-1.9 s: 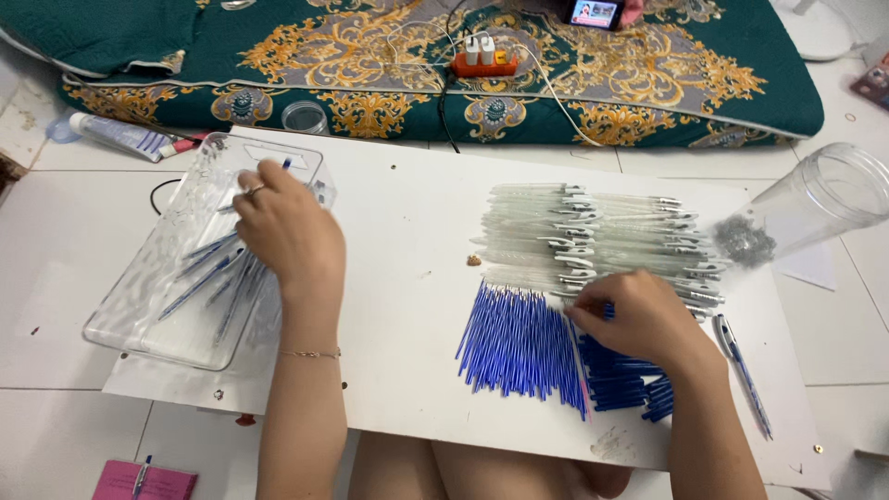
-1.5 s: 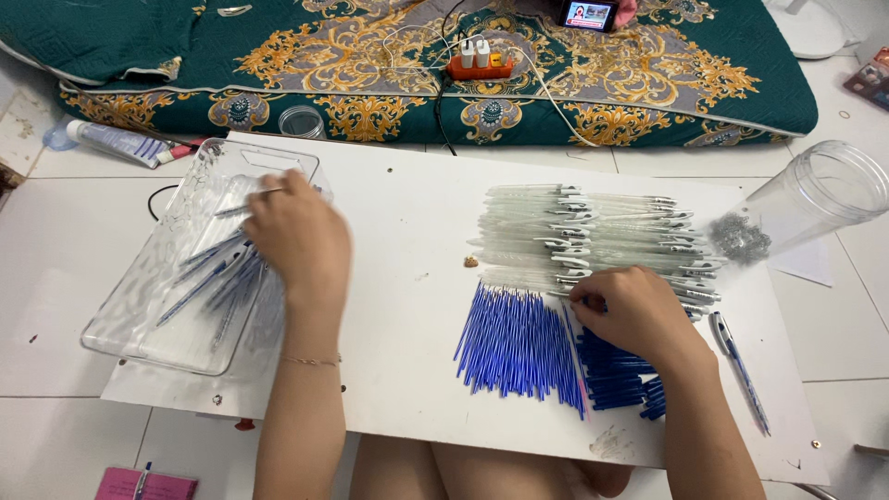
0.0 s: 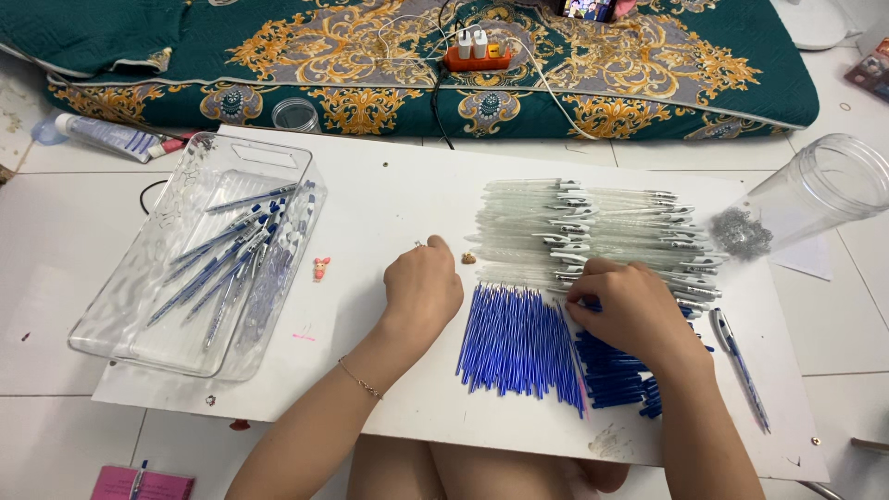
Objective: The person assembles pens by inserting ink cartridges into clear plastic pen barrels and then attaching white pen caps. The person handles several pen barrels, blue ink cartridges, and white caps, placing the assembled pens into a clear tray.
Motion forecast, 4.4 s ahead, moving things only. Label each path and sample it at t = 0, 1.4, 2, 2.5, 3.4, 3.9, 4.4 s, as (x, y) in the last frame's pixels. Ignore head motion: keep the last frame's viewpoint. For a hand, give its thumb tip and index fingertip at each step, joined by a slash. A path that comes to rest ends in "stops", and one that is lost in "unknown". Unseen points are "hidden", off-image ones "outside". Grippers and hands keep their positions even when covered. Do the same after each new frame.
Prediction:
clear pen barrel with white clip: hidden hidden hidden hidden (574, 248) (609, 214) (592, 224)
left hand: (434, 275)/(431, 269) (500, 276)/(503, 273) (504, 281)/(507, 278) (495, 272)/(500, 270) (496, 277)/(502, 271) (498, 277)/(504, 270) (509, 279)/(533, 245)
right hand: (572, 310)/(577, 309) (580, 264)/(562, 258) (560, 274)/(541, 253) (565, 264)/(565, 257) (566, 251)/(563, 250) (589, 237)/(581, 236) (575, 247)/(564, 252)

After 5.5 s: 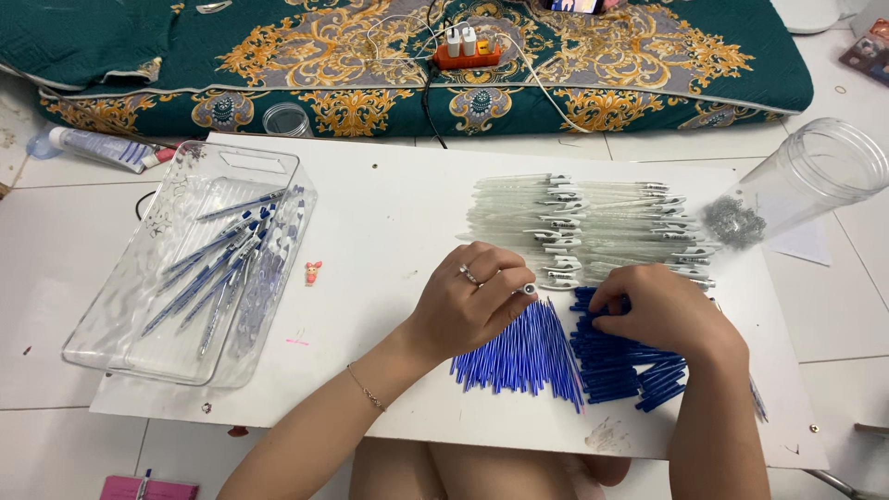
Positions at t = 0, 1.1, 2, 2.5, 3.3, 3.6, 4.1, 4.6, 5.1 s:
clear plastic jar of springs: (792, 185) (792, 185) (792, 185) (792, 185) (792, 185) (792, 185) (807, 181) (717, 227) (665, 267)
clear pen barrel with white clip: (508, 283) (475, 272) (470, 273) (474, 277) (465, 275) (265, 208) hidden hidden hidden
dark blue pen plunger: (600, 308) (550, 282) (545, 289) (532, 289) (529, 282) hidden hidden hidden hidden
left hand: (536, 293)/(529, 282) (521, 264)/(507, 282) (513, 259)/(495, 283) (512, 266)/(491, 293) (506, 263)/(492, 283) (311, 207)/(321, 197) (234, 266)/(245, 235) (611, 234)/(635, 234) (662, 280)/(684, 241)
right hand: (604, 324)/(595, 320) (553, 281)/(550, 286) (548, 287)/(545, 305) (532, 283)/(523, 267) (526, 283)/(528, 275) (731, 191)/(797, 168) (756, 185)/(838, 179) (666, 231)/(775, 210) (625, 289)/(695, 248)

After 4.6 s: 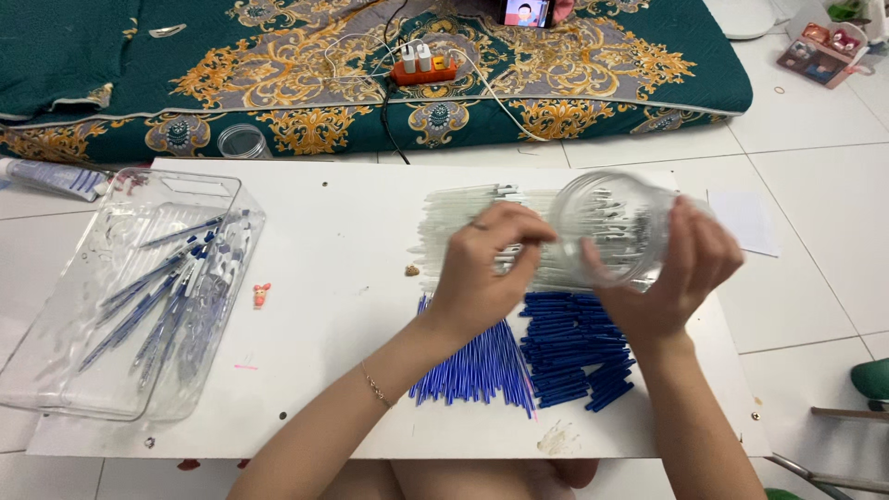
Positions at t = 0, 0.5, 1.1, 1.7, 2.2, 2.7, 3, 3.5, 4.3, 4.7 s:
clear plastic jar of springs: (632, 229) (591, 270) (585, 279) (598, 266) (613, 255) (743, 195) (730, 191) (736, 199) (725, 203) (725, 203)
pinch of small metal springs: hidden hidden hidden hidden (597, 238) (534, 295) (529, 300) (525, 306) (507, 308) (507, 308)
left hand: (535, 241)/(555, 240) (592, 282)/(612, 243) (599, 278)/(606, 263) (591, 251)/(590, 265) (555, 239)/(597, 230) (511, 292)/(540, 298) (479, 309)/(520, 305) (487, 304)/(517, 307) (453, 243)/(464, 235) (439, 240)/(436, 239)
right hand: (590, 235)/(677, 210) (557, 293)/(616, 250) (553, 308)/(610, 249) (553, 281)/(640, 236) (564, 272)/(671, 225) (678, 201)/(815, 185) (671, 203)/(789, 181) (688, 204)/(800, 195) (515, 305)/(522, 297) (434, 355)/(481, 340)

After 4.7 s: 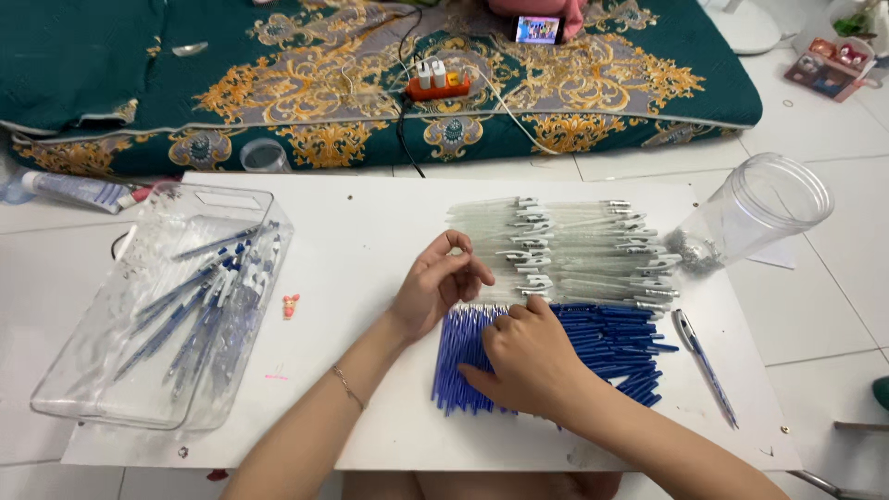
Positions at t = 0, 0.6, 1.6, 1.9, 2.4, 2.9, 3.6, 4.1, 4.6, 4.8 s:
blue ink cartridge: hidden (500, 351) (507, 310) (497, 294) (465, 271) (478, 279) (499, 294) (488, 304) (434, 235) (471, 282)
clear pen barrel with white clip: hidden hidden hidden hidden hidden (551, 251) (571, 231) (520, 270) (476, 271) (471, 282)
left hand: (468, 255)/(464, 254) (481, 268)/(476, 266) (496, 281)/(497, 274) (494, 278)/(500, 281) (463, 250)/(473, 259) (481, 267)/(488, 273) (503, 293)/(509, 296) (499, 290)/(515, 271) (440, 251)/(463, 240) (446, 256)/(465, 249)
right hand: (461, 369)/(507, 355) (491, 355)/(507, 365) (506, 311)/(510, 324) (505, 298)/(505, 312) (526, 274)/(521, 255) (546, 251)/(541, 248) (533, 270)/(538, 241) (513, 284)/(509, 265) (560, 355)/(560, 348) (578, 365)/(570, 349)

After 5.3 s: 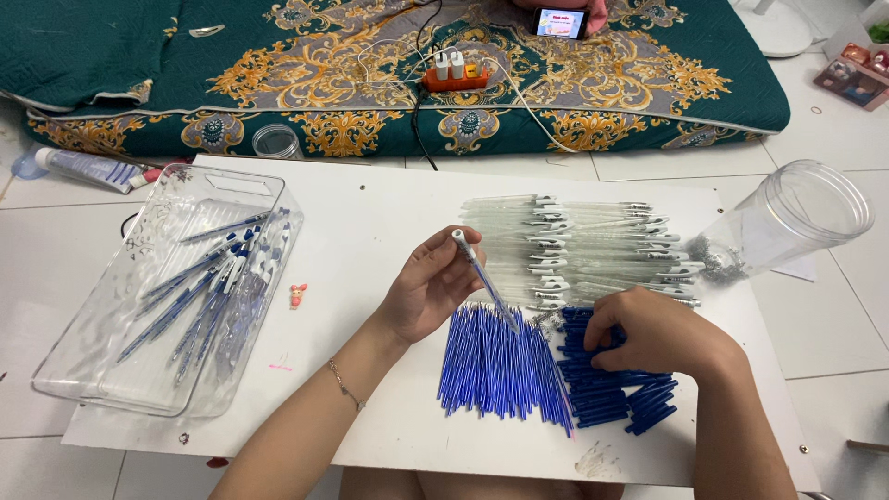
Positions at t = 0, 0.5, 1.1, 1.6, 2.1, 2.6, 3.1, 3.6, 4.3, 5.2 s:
clear pen barrel with white clip: (488, 282) (468, 269) (499, 286) (491, 284) (489, 278) (486, 277) (487, 279) (433, 260) (240, 226) hidden
dark blue pen plunger: (600, 349) (594, 315) (562, 278) (561, 278) (553, 279) (552, 280) (551, 281) hidden hidden hidden
left hand: (454, 242)/(477, 239) (459, 261)/(477, 248) (524, 292)/(533, 273) (517, 285)/(525, 271) (511, 281)/(523, 270) (513, 278)/(522, 270) (514, 285)/(508, 263) (473, 243)/(467, 256) (255, 220)/(228, 205) (483, 346)/(486, 349)
right hand: (602, 364)/(592, 359) (587, 322)/(586, 322) (575, 282)/(565, 274) (577, 277)/(567, 281) (566, 277)/(546, 277) (549, 287)/(541, 265) (550, 277)/(542, 271) (541, 277)/(532, 272) (556, 320)/(552, 310) (548, 328)/(557, 320)

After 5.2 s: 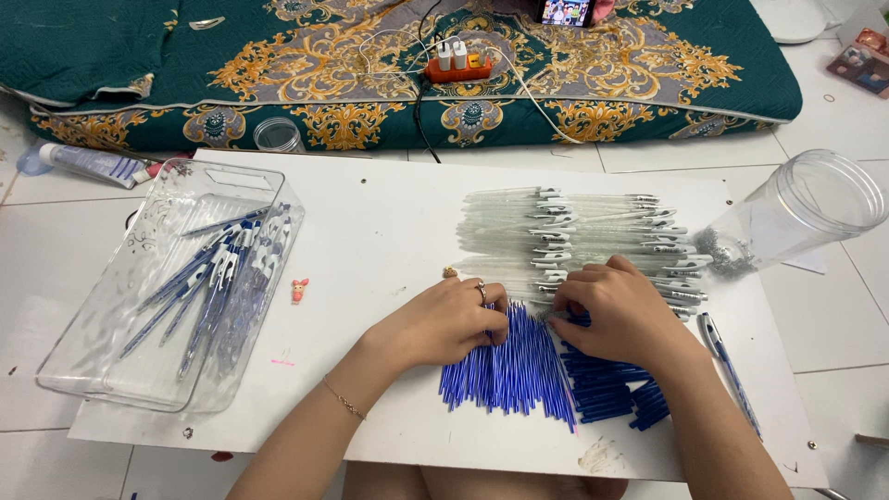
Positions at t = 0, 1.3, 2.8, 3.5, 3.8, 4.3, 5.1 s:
blue ink cartridge: (497, 337) (486, 253) (490, 253) (485, 249) (484, 248) (474, 237) (482, 244)
clear pen barrel with white clip: hidden hidden hidden hidden (579, 242) (626, 221) (549, 307)
left hand: (487, 341)/(491, 344) (498, 260)/(492, 256) (500, 260)/(496, 256) (497, 256)/(493, 251) (496, 255)/(492, 249) (485, 244)/(481, 239) (500, 257)/(494, 251)
right hand: (553, 322)/(563, 314) (555, 288)/(559, 299) (558, 282)/(552, 276) (568, 252)/(566, 234) (564, 249)/(566, 236) (706, 215)/(693, 212) (524, 299)/(518, 289)

